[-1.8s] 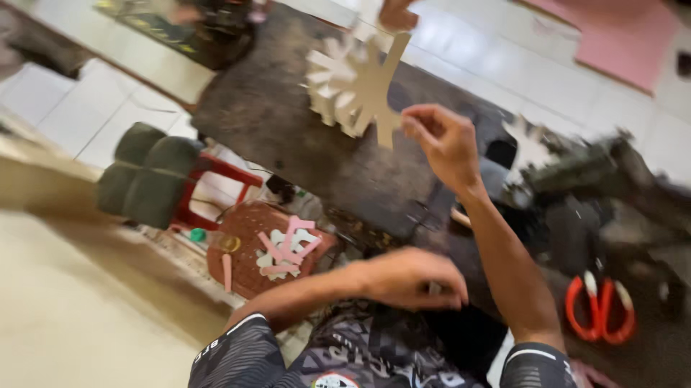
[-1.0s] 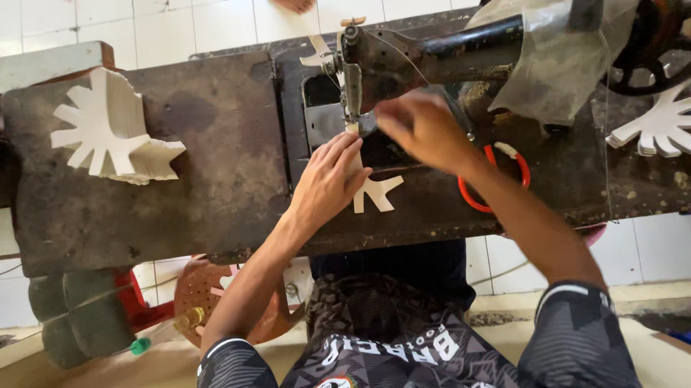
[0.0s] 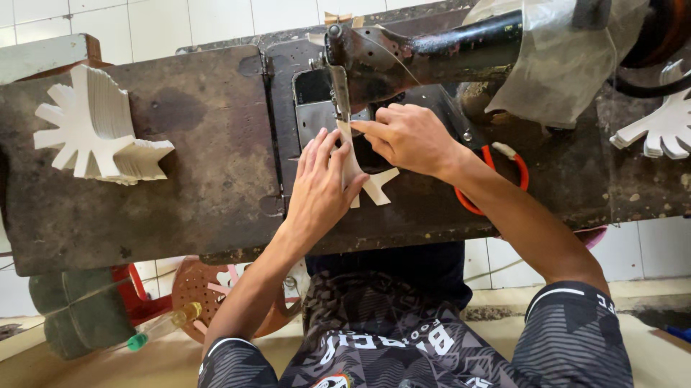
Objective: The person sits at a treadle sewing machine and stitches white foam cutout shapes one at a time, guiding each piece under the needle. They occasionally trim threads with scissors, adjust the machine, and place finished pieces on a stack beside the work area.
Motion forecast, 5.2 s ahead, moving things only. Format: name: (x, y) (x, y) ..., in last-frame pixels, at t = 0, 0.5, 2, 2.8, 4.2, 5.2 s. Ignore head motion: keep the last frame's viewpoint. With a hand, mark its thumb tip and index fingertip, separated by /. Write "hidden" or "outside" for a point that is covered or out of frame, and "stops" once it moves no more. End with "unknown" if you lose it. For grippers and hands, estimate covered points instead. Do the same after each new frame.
white spoked foam cutout: (355, 172) (350, 160) (335, 123) (330, 114) (326, 76) (380, 80)
left hand: (366, 177)/(345, 143) (362, 172)/(339, 139) (337, 146)/(329, 104) (348, 141)/(341, 102) (342, 124)/(344, 94) (321, 68)/(323, 40)
right hand: (368, 138)/(355, 126) (369, 140)/(354, 127) (370, 137)/(355, 126) (371, 137)/(356, 128) (377, 118)/(380, 117) (470, 191)/(481, 149)

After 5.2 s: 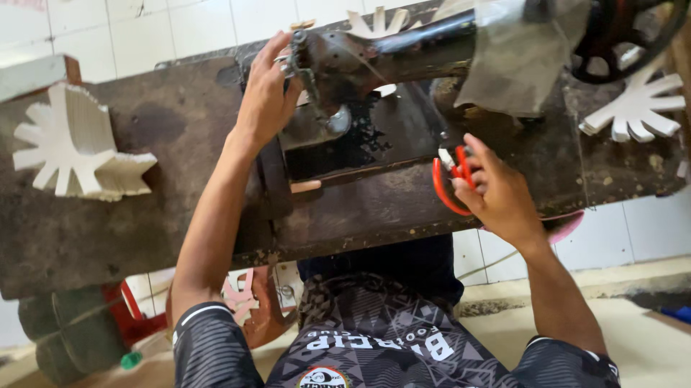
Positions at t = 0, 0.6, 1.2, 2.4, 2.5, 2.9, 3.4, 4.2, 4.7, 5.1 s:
white spoked foam cutout: (379, 29) (392, 30) (380, 33) (301, 257) (290, 257) (294, 272) (300, 270) (302, 265) (313, 245) (362, 235)
red-handled scissors: (448, 155) (405, 162) (414, 160) (406, 222) (406, 246) (377, 280) (399, 271) (404, 258) (445, 243) (405, 238)
left hand: (300, 76)/(300, 48) (353, 81)/(368, 61) (373, 34)/(364, 22) (327, 246)/(321, 216) (320, 244)/(312, 214) (322, 252)/(330, 220) (325, 255)/(336, 221) (321, 250)/(339, 222) (333, 238)/(330, 201) (379, 241)/(368, 208)
right hand: (453, 186)/(460, 145) (446, 157)/(382, 165) (432, 162)/(396, 165) (390, 230)/(396, 217) (400, 251)/(398, 240) (396, 298)/(381, 278) (398, 276)/(401, 267) (394, 270)/(411, 235) (423, 254)/(438, 218) (392, 233)/(411, 212)

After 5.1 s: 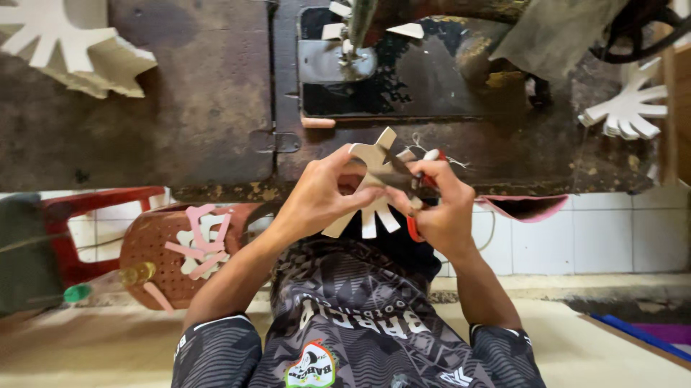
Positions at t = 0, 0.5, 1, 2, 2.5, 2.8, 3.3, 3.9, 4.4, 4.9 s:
white spoked foam cutout: (362, 27) (362, 27) (362, 27) (362, 27) (362, 27) (362, 27) (362, 27) (362, 27) (302, 53) (303, 51)
white spoked foam cutout: (373, 178) (355, 167) (375, 153) (652, 102) (598, 107) (619, 109) stops
red-handled scissors: (416, 185) (478, 177) (450, 159) (475, 110) stops
left hand: (380, 195)/(372, 162) (356, 179)/(354, 150) (345, 164)/(354, 141) (424, 162)/(431, 134) (408, 154)/(415, 135) (418, 162)/(423, 151) (321, 108)/(323, 103) (337, 126)/(326, 122) (338, 106)/(321, 82) (338, 99)/(329, 86)
right hand: (392, 192)/(415, 172) (462, 180)/(461, 178) (419, 161)/(441, 157) (628, 130)/(636, 130) (620, 136)/(633, 129) (513, 134)/(515, 125) (418, 103)/(429, 72) (376, 44)/outside (374, 58)/(375, 25) (376, 63)/(373, 53)

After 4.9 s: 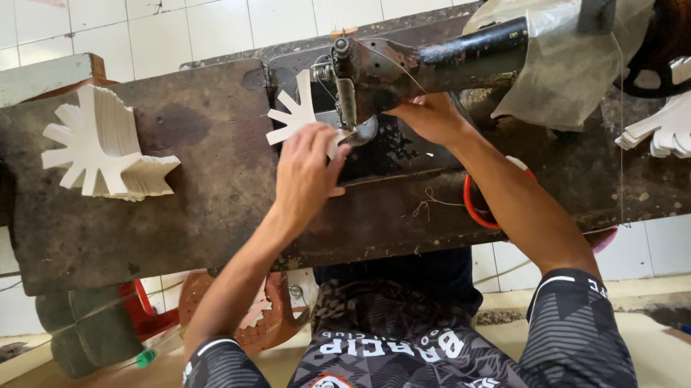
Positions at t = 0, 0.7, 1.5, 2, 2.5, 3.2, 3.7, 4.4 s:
white spoked foam cutout: (307, 123) (310, 105) (309, 104) (335, 163) (337, 164) (330, 149) (321, 114) (317, 98)
left hand: (348, 153)/(338, 143) (334, 140)/(327, 117) (336, 137)/(325, 116) (345, 167)/(337, 153) (366, 185)/(352, 165) (358, 168)/(347, 156) (332, 154)/(327, 119) (341, 139)/(339, 114)
right hand: (383, 106)/(379, 96) (385, 114)/(395, 123) (383, 110)/(375, 102) (376, 105)/(375, 60) (384, 118)/(382, 111) (383, 123)/(391, 132) (381, 123)/(391, 133) (375, 125)/(367, 113)

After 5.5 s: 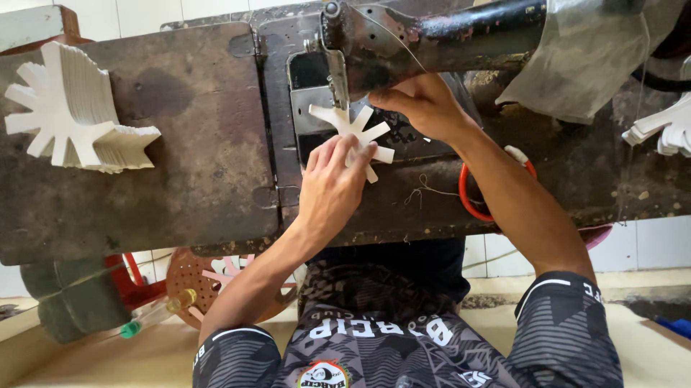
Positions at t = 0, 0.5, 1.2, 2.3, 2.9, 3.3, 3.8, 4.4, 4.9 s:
white spoked foam cutout: (351, 138) (349, 126) (323, 107) (306, 70) (345, 134) (343, 127) (341, 115) (326, 97) (322, 91)
left hand: (361, 170)/(371, 141) (371, 159)/(370, 132) (326, 146)/(319, 118) (335, 121)/(323, 95) (366, 161)/(350, 130) (369, 165)/(370, 140) (377, 158)/(361, 135) (324, 119)/(321, 87) (338, 117)/(333, 84)
right hand: (377, 100)/(388, 105) (374, 98)/(369, 87) (371, 98)/(403, 115) (371, 99)/(377, 101) (374, 98)/(387, 104) (372, 98)/(390, 107) (370, 100)/(374, 103) stops

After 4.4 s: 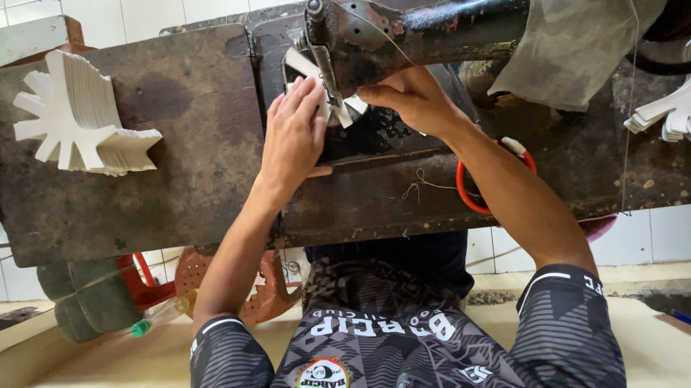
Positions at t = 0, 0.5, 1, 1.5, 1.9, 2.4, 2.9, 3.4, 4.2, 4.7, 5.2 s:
white spoked foam cutout: (324, 95) (320, 89) (296, 84) (330, 136) (339, 130) (335, 119) (327, 109) (319, 93) (299, 110) (341, 135) (341, 129)
left hand: (323, 117)/(319, 85) (337, 115)/(331, 82) (333, 123)/(318, 92) (370, 162)/(340, 127) (365, 158)/(363, 131) (373, 155)/(364, 132) (322, 134)/(318, 117) (334, 112)/(331, 81) (342, 145)/(319, 116) (364, 152)/(354, 127) (374, 156)/(370, 132)
right hand: (364, 95)/(372, 102) (365, 95)/(373, 98) (367, 95)/(389, 106) (369, 94)/(403, 108) (369, 93)/(393, 104) (369, 96)/(365, 85) (365, 94)/(394, 110) (365, 92)/(366, 100) (371, 92)/(397, 107) (372, 90)/(395, 101) (369, 92)/(374, 96)

